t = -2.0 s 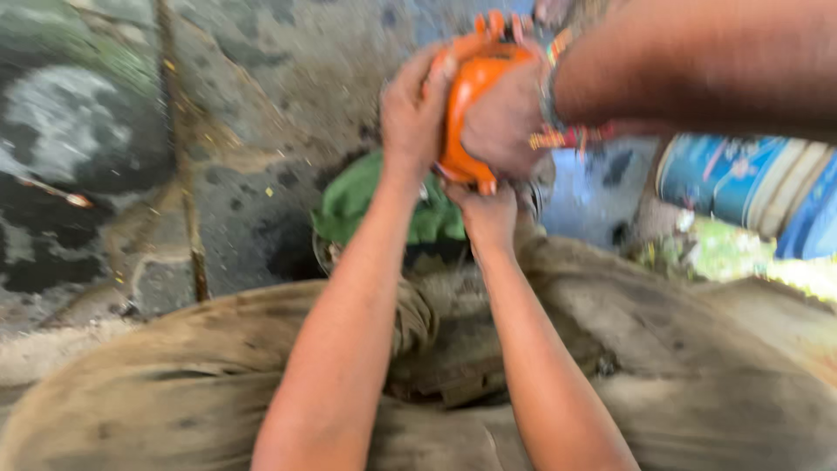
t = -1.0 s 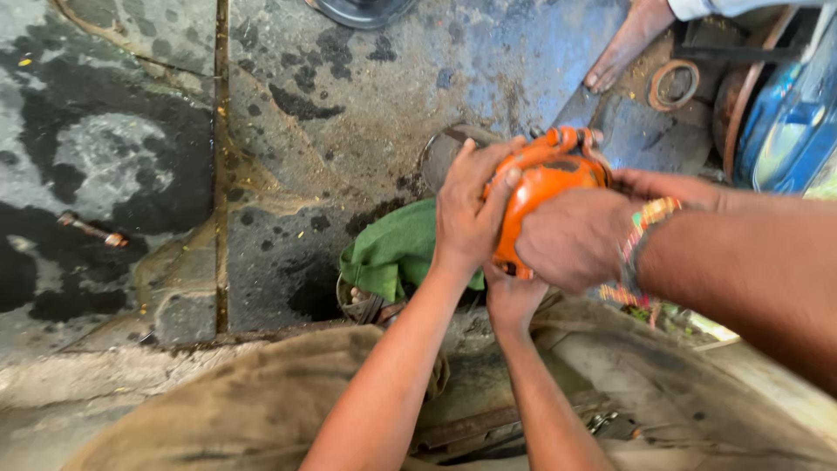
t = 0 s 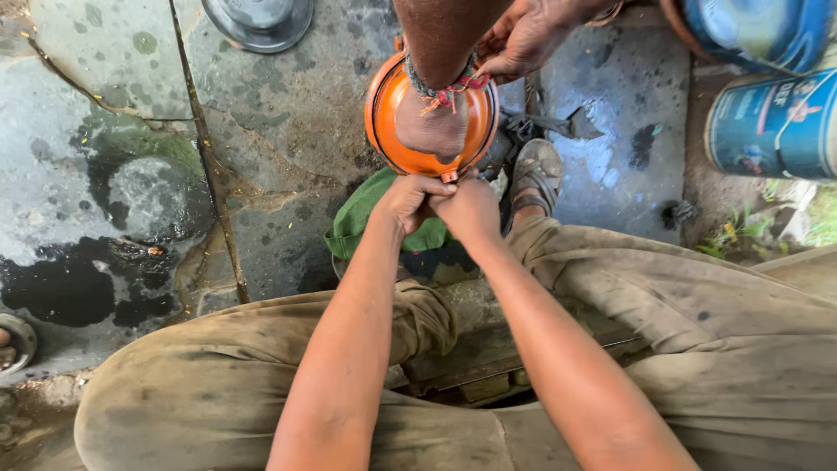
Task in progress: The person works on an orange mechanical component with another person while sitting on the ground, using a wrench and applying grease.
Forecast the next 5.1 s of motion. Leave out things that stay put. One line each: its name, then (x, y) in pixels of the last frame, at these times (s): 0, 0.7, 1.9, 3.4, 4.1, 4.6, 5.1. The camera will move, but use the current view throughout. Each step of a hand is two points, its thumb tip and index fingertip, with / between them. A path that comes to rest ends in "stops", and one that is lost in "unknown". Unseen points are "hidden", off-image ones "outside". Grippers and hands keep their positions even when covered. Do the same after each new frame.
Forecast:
orange metal housing: (429, 113) (414, 114) (406, 93) (424, 67) (451, 120) (442, 136) (458, 141)
long silver ring wrench: hidden hidden hidden hidden outside (715, 143) (643, 129)
left hand: (450, 185)/(458, 170) (460, 184)/(461, 182) (469, 152)/(448, 150) (450, 130)/(444, 117) (474, 185)/(473, 180) (473, 201)/(468, 192) (488, 207)/(475, 201)
right hand: (438, 194)/(452, 182) (515, 153)/(511, 155) (663, 414)/(667, 394) (629, 302)/(629, 299) outside (670, 189)/(666, 171) (638, 175)/(611, 167)

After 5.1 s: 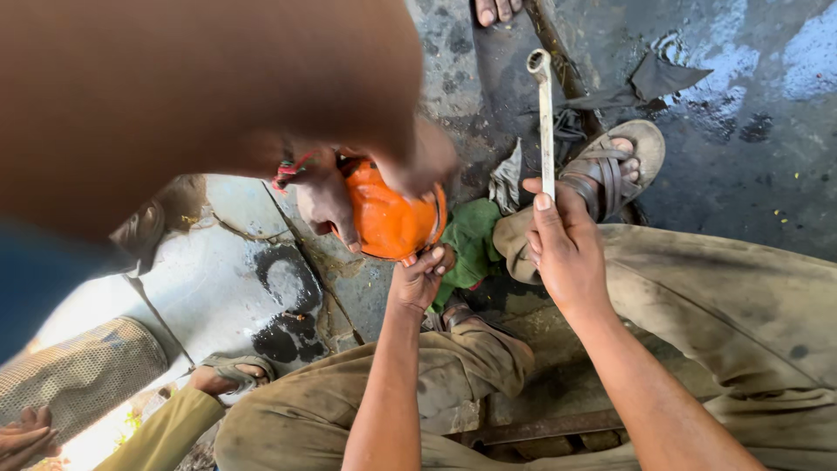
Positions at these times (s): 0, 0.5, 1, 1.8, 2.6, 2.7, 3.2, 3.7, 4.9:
orange metal housing: (390, 209) (388, 207) (395, 218) (390, 214) (362, 206) (359, 205) (350, 204) (355, 219) (351, 222)
long silver ring wrench: (545, 137) (534, 146) (534, 149) (493, 152) (482, 150) (486, 151) (488, 129) (428, 199) (402, 136)
left hand: (440, 253)/(430, 250) (438, 251)/(424, 256) (436, 251)/(427, 244) (427, 249)/(412, 250) (398, 218)/(396, 218) (373, 199)/(375, 201) (305, 211)/(324, 230) (321, 209)/(335, 233) (310, 220)/(323, 241)
right hand: (541, 201)/(527, 190) (532, 206)/(519, 198) (537, 202)/(524, 197) (520, 211)/(534, 217) (504, 217)/(514, 199) (505, 217)/(513, 209) (504, 199)/(500, 189) (468, 227)/(461, 213) (450, 159)/(441, 151)

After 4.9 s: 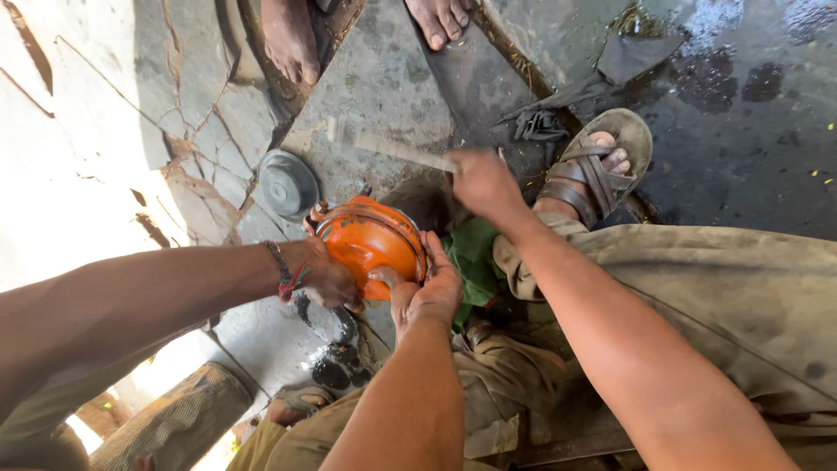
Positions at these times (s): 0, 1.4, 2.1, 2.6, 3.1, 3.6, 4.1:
orange metal housing: (369, 249) (367, 247) (359, 223) (380, 188) (384, 205) (388, 190) (402, 159)
long silver ring wrench: (403, 152) (390, 193) (455, 112) (478, 104) stops
left hand: (328, 255)/(344, 274) (322, 264)/(348, 275) (430, 251)/(416, 243) (447, 210)/(446, 221) (454, 238)/(439, 245) (443, 228)/(446, 243) (497, 208)/(451, 188)
right hand: (455, 168)/(445, 161) (431, 204)/(421, 196) (466, 184)/(478, 148) (552, 159)/(555, 144) (585, 138)/(592, 127) outside outside

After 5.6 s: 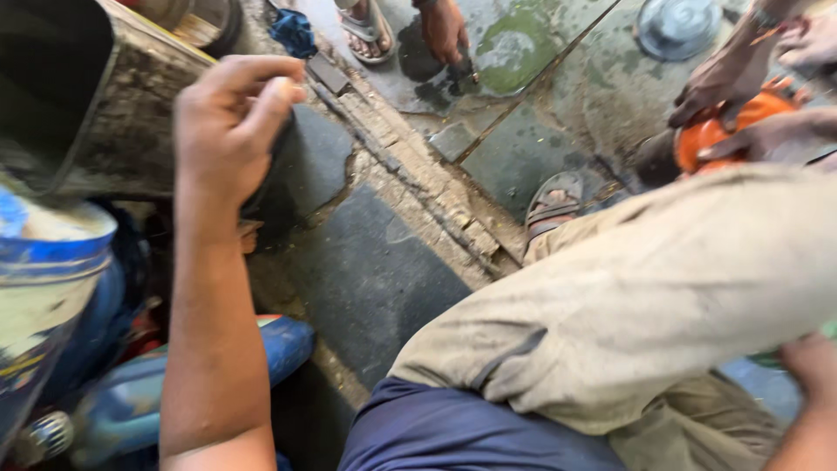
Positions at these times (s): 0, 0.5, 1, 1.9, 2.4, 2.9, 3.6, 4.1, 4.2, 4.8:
green cloth rag: (791, 351) (809, 301) (830, 244) outside stops
small dark bolt: hidden hidden (455, 61) (690, 255) (676, 244) (664, 248) (667, 242) stops
left hand: (290, 78)/(298, 61) (471, 99)/(463, 104) (464, 60)/(469, 63) (692, 247)/(660, 238) (675, 228)/(641, 243) (671, 235)/(638, 244) (671, 225)/(647, 235) (667, 219)/(641, 228) stops
right hand: (750, 305)/(763, 298) (751, 334)/(763, 325) (703, 296)/(718, 293) (705, 256)/(696, 263) (700, 257)/(702, 257) (680, 249)/(665, 259) (681, 248)/(672, 252) (683, 244)/(679, 246) (692, 248)/(699, 242) (684, 251)/(693, 248)

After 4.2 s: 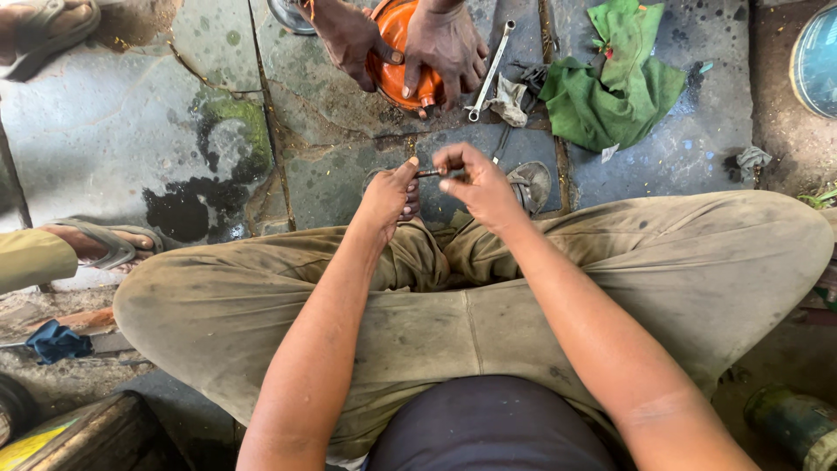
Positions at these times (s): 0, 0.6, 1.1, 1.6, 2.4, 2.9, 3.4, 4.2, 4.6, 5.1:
small dark bolt: (428, 173) (432, 176) (430, 180) (429, 175) (462, 173) (363, 108) (387, 47) (813, 255) (768, 267) (714, 281)
small tub of grease: (793, 424) (793, 424) (793, 424) (793, 424) (793, 424) (793, 424) (793, 424) (793, 424) outside outside
left hand: (415, 160)/(407, 188) (415, 162)/(415, 186) (417, 164)/(416, 190) (416, 160)/(418, 183) (443, 162)/(445, 166) (345, 108)/(347, 136) (350, 68)/(361, 78) (493, 84)/(499, 95) (780, 178)/(758, 161) (762, 211)/(726, 199)
right hand: (440, 175)/(441, 162) (441, 180)/(446, 167) (446, 168)/(446, 177) (445, 178)/(444, 172) (464, 176)/(460, 168) (383, 112)/(375, 107) (383, 64)/(367, 67) (802, 227)/(788, 237) (732, 224)/(726, 230) (729, 271)/(723, 264)

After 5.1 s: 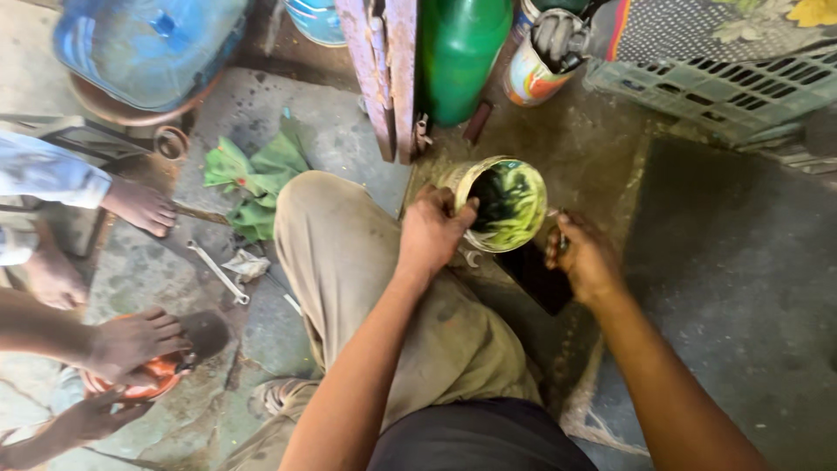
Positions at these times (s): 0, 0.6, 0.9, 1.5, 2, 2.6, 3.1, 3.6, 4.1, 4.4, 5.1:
small dark bolt: (561, 239) (511, 201) (508, 198) (510, 197) (517, 200) (519, 203) (524, 212) (532, 244) (526, 246) (535, 241) (630, 181)
small tub of grease: (500, 204) (479, 246) (475, 245) (476, 241) (473, 241) (470, 240) (470, 237) (477, 234) (485, 235) (486, 234) (469, 169)
left hand: (474, 202)/(451, 215) (472, 214)/(454, 223) (473, 215)/(454, 223) (475, 215)/(453, 231) (475, 214)/(455, 229) (472, 213)/(457, 228) (473, 216)/(457, 231) (479, 216)/(456, 229) (481, 216)/(460, 226) (480, 216)/(460, 225) (461, 159)/(448, 174)
right hand: (560, 222)/(554, 217) (536, 197)/(519, 191) (530, 199)/(520, 188) (535, 198)/(526, 192) (532, 196)/(531, 189) (547, 207)/(531, 201) (542, 218)/(539, 210) (547, 248)/(545, 236) (554, 249)/(542, 245) (551, 240)/(555, 241) (653, 206)/(639, 188)

